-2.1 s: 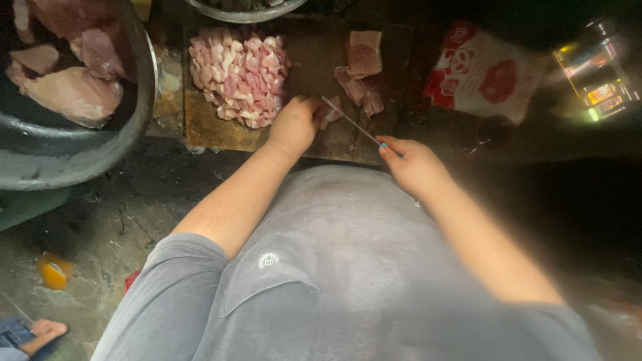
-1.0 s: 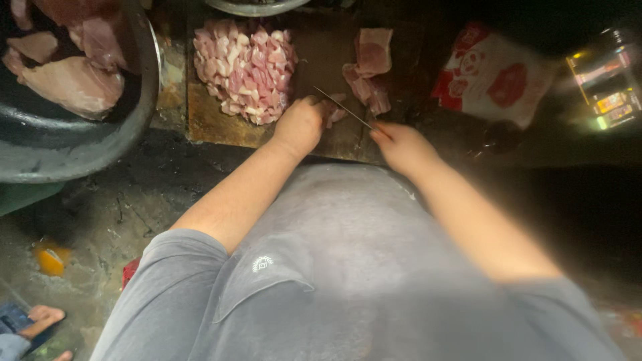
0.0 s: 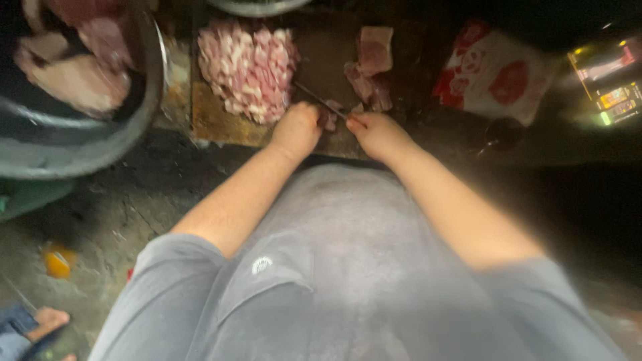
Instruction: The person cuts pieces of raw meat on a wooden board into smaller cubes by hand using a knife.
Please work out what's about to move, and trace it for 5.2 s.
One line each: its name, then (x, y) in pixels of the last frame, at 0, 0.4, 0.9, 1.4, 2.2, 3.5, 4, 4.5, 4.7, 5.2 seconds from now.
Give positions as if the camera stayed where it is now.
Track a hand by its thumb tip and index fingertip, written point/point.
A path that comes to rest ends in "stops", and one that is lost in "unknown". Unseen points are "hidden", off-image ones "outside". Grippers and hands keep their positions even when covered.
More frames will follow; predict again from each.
knife with blue handle: (330, 107) (367, 134) (355, 130) (355, 133) (374, 149) (416, 190) (410, 189) (402, 181) (400, 175) (406, 173)
small strip of raw meat: (328, 116) (318, 112) (325, 110) (324, 114) (311, 118) hidden hidden hidden hidden hidden
long strip of raw meat: (358, 81) (358, 81) (358, 81) (358, 81) (358, 81) (358, 81) (349, 86) (310, 113) (306, 127) (335, 132)
left hand: (317, 124)/(321, 119) (314, 109)/(316, 107) (319, 114)/(314, 104) (318, 115)/(316, 111) (304, 119)/(297, 114) (291, 107)/(298, 95) (352, 105)/(351, 95) (319, 110)/(318, 110) (314, 124)/(313, 128) (316, 135)/(304, 137)
right hand: (349, 123)/(349, 121) (387, 153)/(386, 146) (372, 148)/(372, 138) (373, 152)/(372, 144) (394, 164)/(395, 155) (433, 213)/(432, 202) (423, 213)/(421, 202) (419, 204)/(419, 191) (415, 199)/(416, 185) (414, 198)/(417, 185)

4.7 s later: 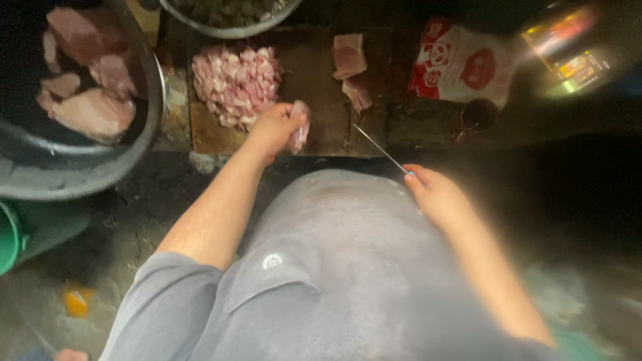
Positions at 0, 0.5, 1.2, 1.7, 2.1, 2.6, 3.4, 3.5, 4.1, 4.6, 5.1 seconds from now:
knife with blue handle: (390, 158) (395, 155) (356, 141) (336, 128) (343, 135) (335, 133) (346, 141) (345, 139) (331, 129) (336, 141) (359, 158)
long strip of raw meat: (299, 125) (326, 126) (326, 120) (323, 122) (316, 127) (319, 131) (315, 124) (316, 122) (314, 123) (310, 125) (297, 129)
left hand: (305, 121)/(305, 125) (308, 130)/(297, 133) (322, 125)/(323, 120) (321, 125)/(320, 119) (310, 132)/(306, 126) (312, 136)/(309, 127) (307, 130)/(309, 123) (308, 130)/(309, 124) (306, 129)/(309, 124) (302, 131)/(302, 129) (293, 132)/(294, 121)
right hand: (406, 178)/(407, 167) (405, 177)/(407, 166) (372, 159)/(371, 149) (355, 143)/(355, 135) (363, 155)/(362, 148) (353, 149)/(352, 141) (363, 157)/(363, 149) (364, 157)/(363, 148) (352, 143)/(352, 136) (352, 154)/(353, 147) (376, 171)/(377, 164)

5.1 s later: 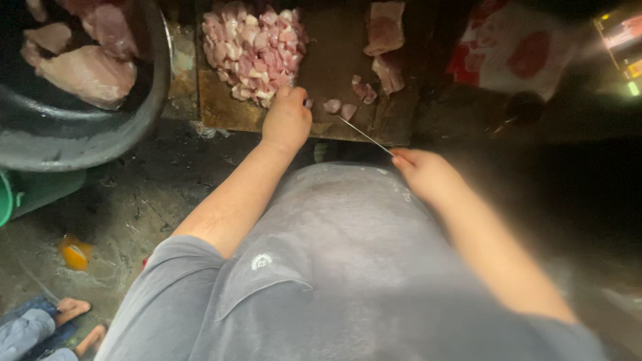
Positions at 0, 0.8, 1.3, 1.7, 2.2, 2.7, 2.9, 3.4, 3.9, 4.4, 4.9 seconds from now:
knife with blue handle: (375, 142) (429, 156) (420, 148) (417, 152) (427, 145) (410, 143) (386, 134) (354, 119) (322, 98) (367, 132) (356, 128)
short thick strip of raw meat: (388, 74) (388, 74) (388, 74) (388, 74) (383, 77) (333, 103) (331, 98) (329, 90) (328, 89) (328, 98) (334, 89)
left hand: (303, 107)/(304, 95) (309, 96)/(310, 85) (276, 71)/(271, 71) (287, 83)/(289, 76) (376, 89)/(390, 81) (314, 100)/(314, 91) (322, 106)/(311, 101) (321, 112)/(311, 104) (319, 111)/(310, 100) (311, 110)/(311, 98) (315, 111)/(311, 106)
right hand: (393, 158)/(393, 149) (444, 185)/(442, 175) (436, 176)/(431, 167) (433, 176)/(429, 167) (440, 175)/(437, 166) (424, 174)/(422, 159) (404, 163)/(403, 146) (376, 145)/(365, 125) (342, 114)/(332, 98) (389, 159)/(381, 138) (376, 151)/(367, 129)

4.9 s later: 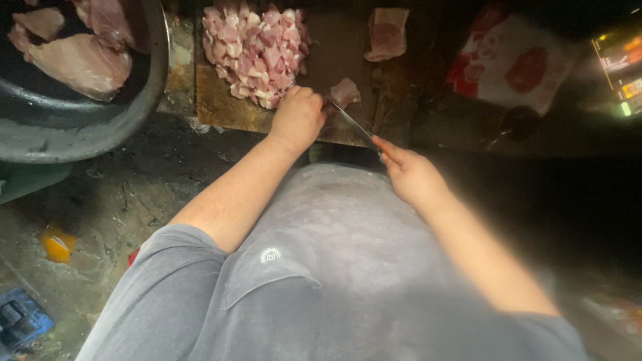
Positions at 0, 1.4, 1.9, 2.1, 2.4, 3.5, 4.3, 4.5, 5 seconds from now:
knife with blue handle: (363, 133) (365, 131) (363, 133) (375, 148) (373, 135) (342, 103) (373, 139) (374, 133) (358, 116)
short thick strip of raw meat: (343, 94) (344, 99) (342, 102) (342, 102) (341, 106) (342, 100) (348, 108) stops
left hand: (322, 115)/(318, 110) (334, 118)/(324, 106) (319, 110)/(315, 99) (317, 114)/(319, 99) (336, 110)/(336, 98) (330, 111)/(331, 105) (345, 111)/(343, 106) (345, 111)/(342, 106) (344, 113)/(337, 108)
right hand: (382, 156)/(374, 135) (384, 157)/(375, 138) (391, 161)/(381, 140) (399, 175)/(390, 153) (389, 161)/(385, 136) (361, 127)/(354, 106) (391, 169)/(387, 144) (391, 164)/(387, 140) (371, 136)/(364, 110)

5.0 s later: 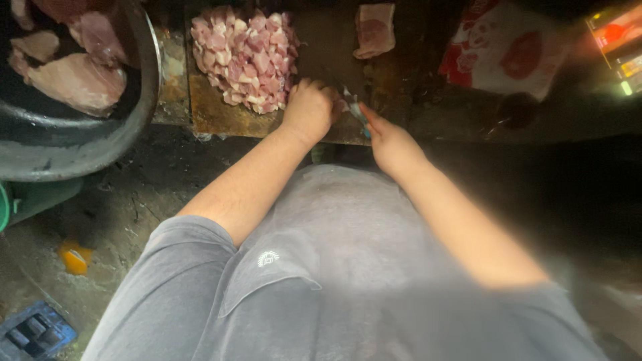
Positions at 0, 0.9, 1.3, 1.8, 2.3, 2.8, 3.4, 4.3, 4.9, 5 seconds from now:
knife with blue handle: (353, 106) (398, 142) (395, 132) (391, 128) (389, 126) (389, 121) (392, 129) (395, 136) (392, 123) (393, 125)
short thick strip of raw meat: (344, 101) (325, 99) hidden hidden hidden hidden hidden hidden hidden hidden
rectangular slab of raw meat: (375, 30) (375, 30) (375, 30) (375, 30) (375, 30) (376, 18) (328, 96) (329, 98) (336, 93) (338, 93)
left hand: (340, 106)/(333, 101) (314, 121)/(321, 113) (303, 107)/(301, 89) (292, 95)/(293, 80) (297, 92)/(299, 80) (383, 45)/(392, 7) (325, 102)/(333, 82) (318, 123)/(336, 79) (336, 118)/(332, 76) (342, 113)/(339, 80)
right hand: (367, 125)/(358, 100) (414, 170)/(411, 146) (412, 164)/(408, 139) (407, 160)/(405, 137) (407, 159)/(403, 136) (408, 156)/(403, 133) (408, 163)/(405, 139) (408, 162)/(412, 139) (404, 151)/(409, 132) (405, 150)/(410, 133)

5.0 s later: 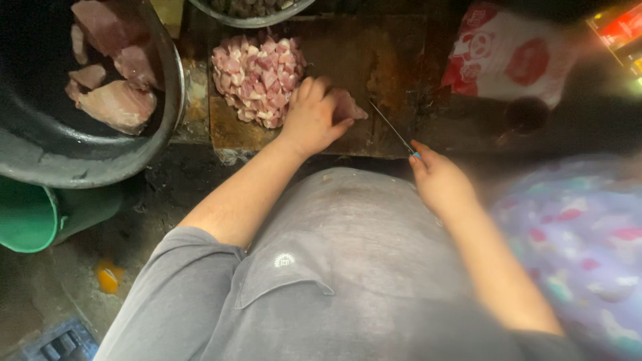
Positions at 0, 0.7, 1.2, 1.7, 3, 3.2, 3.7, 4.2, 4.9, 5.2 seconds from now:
knife with blue handle: (398, 134) (404, 134) (405, 135) (374, 131) (369, 128) (372, 127) (352, 119) (392, 124) (377, 120) (353, 104)
rectangular slab of raw meat: (343, 106) (342, 86) (347, 81) (347, 81) (347, 81) (347, 81) (347, 81) (357, 86) stops
left hand: (349, 125)/(344, 95) (349, 83)/(346, 83) (322, 125)/(340, 116) (326, 110)/(327, 107) (338, 110)/(335, 109) (331, 114)/(332, 114) (315, 118)/(316, 117) (347, 92)/(338, 82) (339, 102)/(343, 100) (344, 108)/(342, 110)
right hand: (411, 158)/(416, 142) (416, 157)/(421, 141) (419, 162)/(424, 147) (393, 159)/(393, 143) (387, 149)/(385, 135) (389, 151)/(388, 135) (370, 138)/(367, 127) (404, 154)/(411, 149) (389, 143)/(402, 143) (371, 127)/(384, 127)

